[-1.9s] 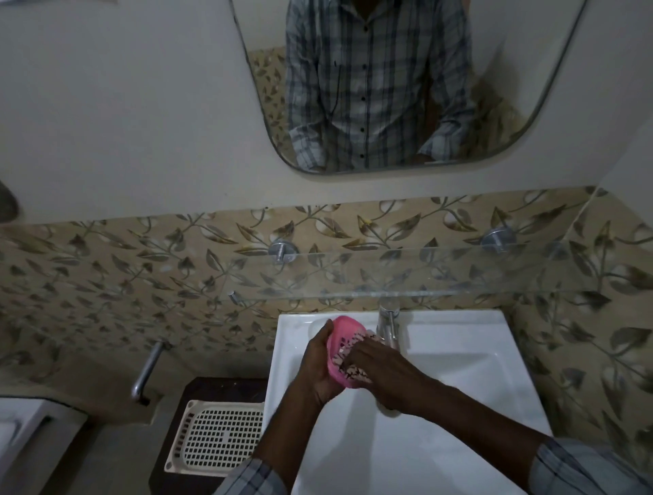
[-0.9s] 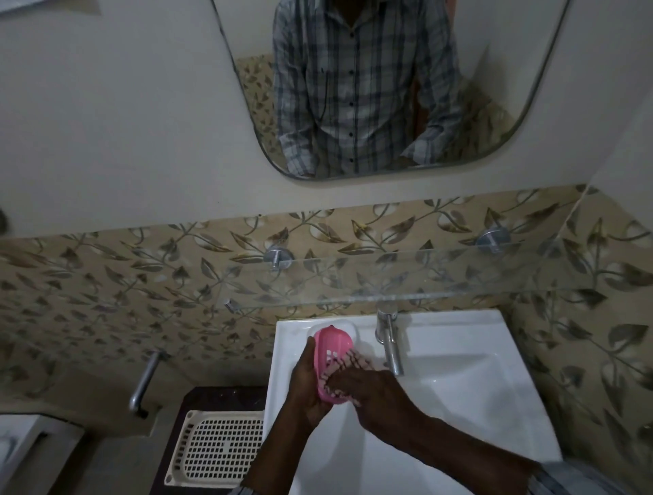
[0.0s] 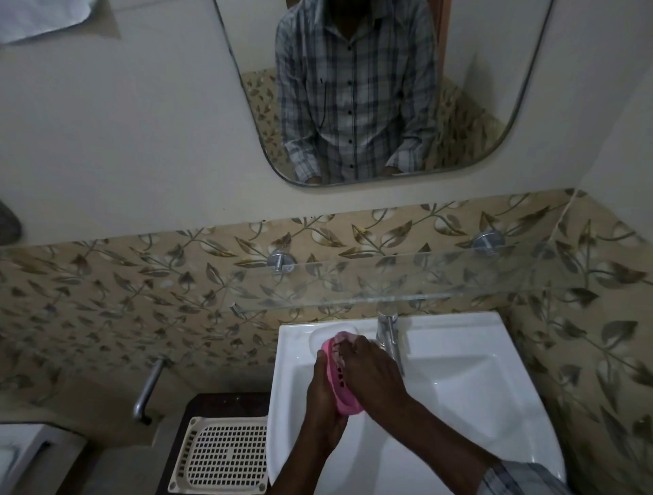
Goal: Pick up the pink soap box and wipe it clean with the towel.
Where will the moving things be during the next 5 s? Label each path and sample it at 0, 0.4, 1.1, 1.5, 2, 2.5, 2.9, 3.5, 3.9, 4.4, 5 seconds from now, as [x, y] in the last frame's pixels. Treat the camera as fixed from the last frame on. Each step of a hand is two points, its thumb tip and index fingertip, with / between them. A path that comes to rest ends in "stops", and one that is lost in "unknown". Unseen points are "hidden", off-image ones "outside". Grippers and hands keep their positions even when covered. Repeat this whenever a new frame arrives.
pink soap box base: [340, 377] [315, 367] [327, 360] [332, 354] [315, 347] [338, 347] [317, 330] [304, 337] [313, 343] [320, 339] [336, 368]
checkered towel: [344, 347] [398, 368] [354, 370] [359, 340] [376, 384] [351, 388] [363, 342] [361, 372] [378, 354] [326, 366] [339, 338]
left hand: [330, 356]/[354, 356] [306, 354]/[336, 351] [302, 339]/[337, 343] [313, 335]/[339, 336] [291, 331]/[323, 333] [321, 323]/[341, 323] [299, 316]/[325, 316] [288, 318]/[320, 319] [301, 324]/[333, 324] [298, 330]/[341, 338] [334, 352]/[339, 363]
right hand: [335, 371]/[339, 357] [388, 364]/[382, 351] [373, 362]/[355, 354] [358, 373]/[340, 347] [366, 372]/[362, 373] [354, 383]/[346, 380] [371, 337]/[356, 315] [368, 355]/[356, 349] [378, 357]/[374, 340] [328, 371]/[324, 351] [338, 345]/[324, 327]

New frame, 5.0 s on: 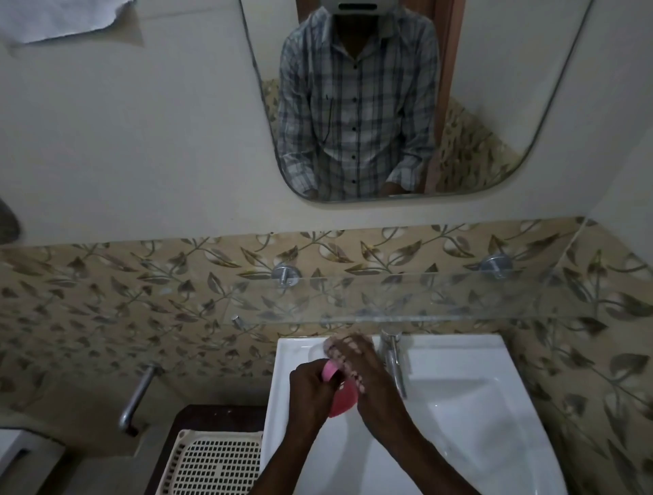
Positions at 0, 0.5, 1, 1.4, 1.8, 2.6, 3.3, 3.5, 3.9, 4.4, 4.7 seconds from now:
pink soap box base: [340, 389] [336, 377] [343, 378] [343, 375] [336, 381] [348, 381] [340, 383] [336, 377] [337, 382] [342, 368] [351, 378]
checkered towel: [345, 357] [354, 363] [353, 365] [356, 361] [358, 365] [357, 356] [344, 363] [344, 357] [357, 363] [371, 396] [376, 394]
left hand: [338, 372]/[343, 383] [339, 371]/[344, 368] [347, 366]/[349, 372] [340, 366]/[348, 358] [335, 376]/[322, 360] [342, 370]/[345, 382] [339, 377]/[341, 377] [328, 380]/[336, 381] [334, 379]/[338, 377] [342, 373]/[337, 357] [342, 374]/[341, 363]
right hand: [343, 365]/[330, 345] [353, 374]/[351, 346] [368, 381]/[359, 353] [371, 369]/[356, 346] [363, 369]/[354, 352] [359, 364]/[352, 344] [343, 371]/[338, 351] [365, 376]/[348, 350] [357, 362]/[347, 352] [370, 371]/[371, 361] [366, 370]/[372, 364]

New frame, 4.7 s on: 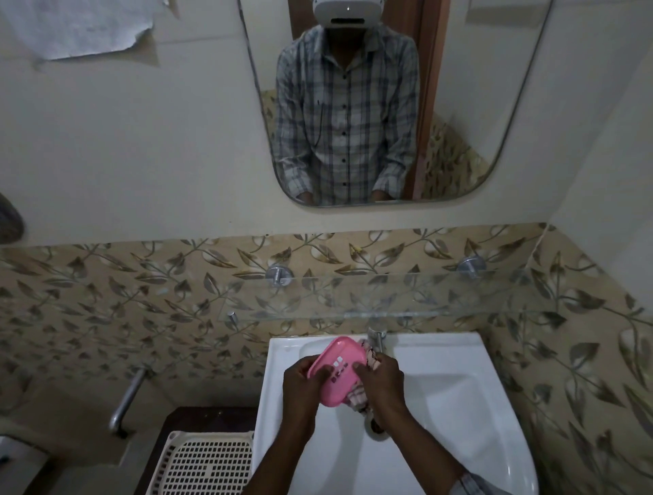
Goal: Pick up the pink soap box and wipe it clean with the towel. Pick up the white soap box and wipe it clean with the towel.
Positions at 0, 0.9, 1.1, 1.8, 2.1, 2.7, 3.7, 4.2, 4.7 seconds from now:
pink soap box base: [339, 371] [340, 377] [379, 332] [423, 352] stops
white soap box lid: [319, 350] [319, 350] [319, 350] [319, 350] [319, 350] [319, 350] [339, 396] [334, 377] [330, 361]
checkered towel: [362, 386] [356, 407] [323, 381] [323, 406] [330, 393] [367, 397] [388, 392] [355, 366] [340, 380]
left hand: [331, 367]/[329, 358] [324, 369]/[335, 371] [309, 372]/[317, 365] [317, 410]/[309, 385] [321, 399]/[316, 376] [310, 375]/[283, 351] [332, 416]/[335, 370] [335, 356]/[346, 352] [317, 335]/[336, 350]
right hand: [353, 364]/[358, 359] [358, 350]/[354, 341] [405, 330]/[404, 325] [433, 345]/[448, 364] [434, 341]/[452, 361] [369, 398]/[368, 389] [385, 397]/[387, 384] [351, 366]/[347, 354] [344, 387]/[327, 378]

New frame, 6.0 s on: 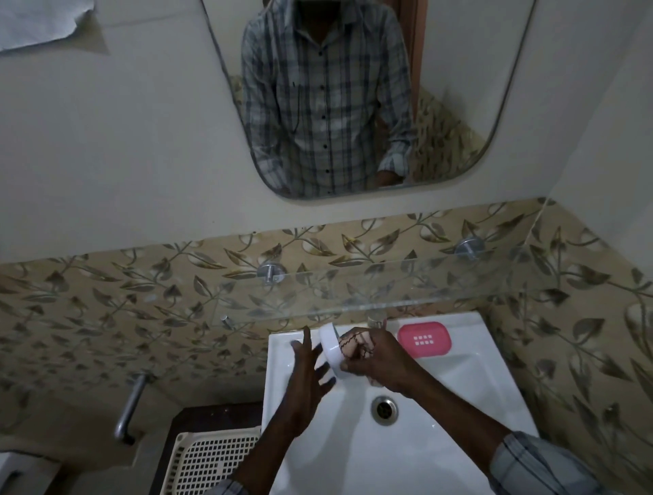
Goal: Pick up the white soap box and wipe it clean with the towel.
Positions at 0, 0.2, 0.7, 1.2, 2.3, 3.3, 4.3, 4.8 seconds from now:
white soap box lid: [333, 350] [328, 353] [323, 357] [334, 369] [327, 375] [319, 364] [334, 350] [336, 363]
checkered towel: [357, 346] [341, 370] [348, 348] [342, 380] [337, 384] [326, 356] [361, 356] [347, 345]
left hand: [301, 333]/[328, 333] [323, 323]/[353, 347] [313, 345]/[338, 341] [322, 362]/[348, 357] [328, 348]/[344, 359] [329, 356]/[334, 368] [310, 348]/[323, 348] [325, 329]/[329, 350]
right hand: [344, 367]/[341, 355] [343, 376]/[331, 364] [348, 334]/[342, 331] [344, 350]/[338, 326] [349, 388]/[338, 383] [348, 365]/[330, 334] [352, 344]/[360, 346] [351, 356]/[346, 346]

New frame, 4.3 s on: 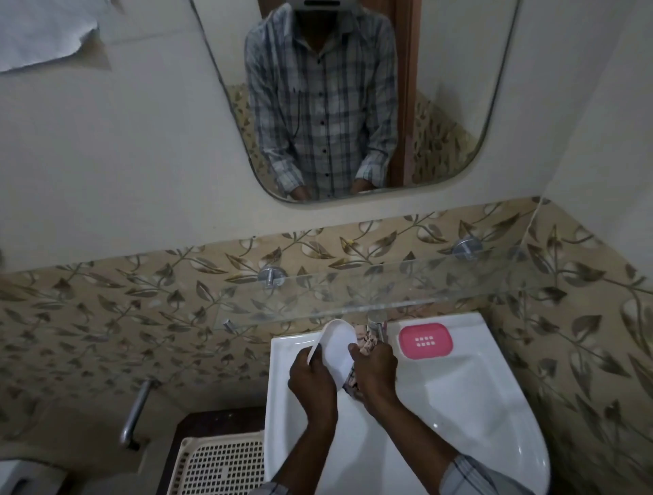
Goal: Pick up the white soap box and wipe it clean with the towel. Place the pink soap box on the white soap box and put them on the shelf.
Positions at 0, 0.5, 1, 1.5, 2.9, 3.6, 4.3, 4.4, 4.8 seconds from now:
pink soap box base: [425, 341] [425, 341] [425, 341] [425, 341] [425, 341] [426, 338] [433, 332] [408, 341] [372, 349]
white soap box lid: [335, 352] [337, 365] [329, 362] [322, 360] [311, 368] [324, 363] [339, 350] [353, 349] [357, 349]
checkered towel: [361, 357] [348, 346] [320, 364] [345, 361] [333, 339] stops
left hand: [311, 350]/[324, 350] [325, 331]/[330, 352] [303, 329]/[339, 337] [318, 351]/[310, 333] [293, 357]/[299, 348] [315, 340]/[329, 353] [358, 346]/[347, 336] [368, 349]/[356, 333] [369, 340]/[369, 332]
right hand: [353, 346]/[360, 348] [351, 358]/[347, 347] [316, 379]/[321, 339] [340, 330]/[332, 351] [323, 349]/[321, 360] [433, 344]/[440, 348] [427, 333]/[431, 332] [408, 340]/[411, 333] [366, 335]/[372, 328]

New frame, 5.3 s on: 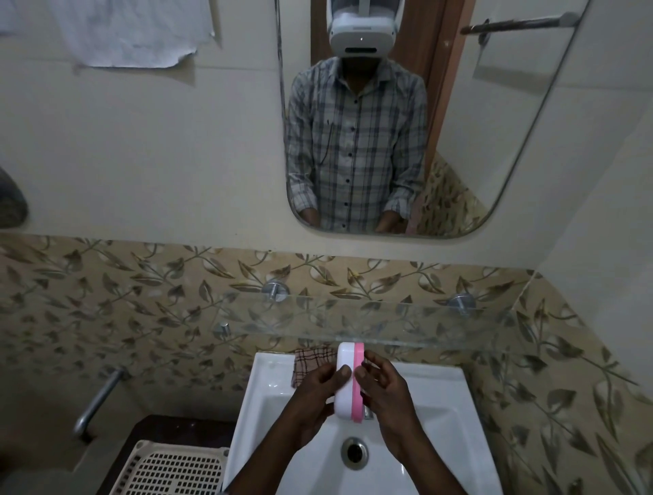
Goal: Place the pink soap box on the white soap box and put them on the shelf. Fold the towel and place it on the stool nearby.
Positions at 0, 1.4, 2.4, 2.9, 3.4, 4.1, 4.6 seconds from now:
pink soap box base: [358, 382] [353, 405] [368, 326] stops
white soap box lid: [345, 380] [354, 397] [369, 307] stops
checkered towel: [312, 363] [312, 363] [312, 363] [312, 363] [314, 368] [345, 393] [343, 389]
left hand: [353, 371]/[355, 365] [332, 398]/[330, 396] [354, 303]/[343, 313] [268, 365]/[283, 371] [284, 431]/[287, 432] [343, 388]/[333, 391] [345, 386]/[341, 374]
right hand: [353, 371]/[361, 355] [375, 392]/[381, 384] [389, 296]/[393, 308] [336, 376]/[334, 375] [322, 409]/[316, 390] [340, 396]/[340, 386] [355, 372]/[345, 379]

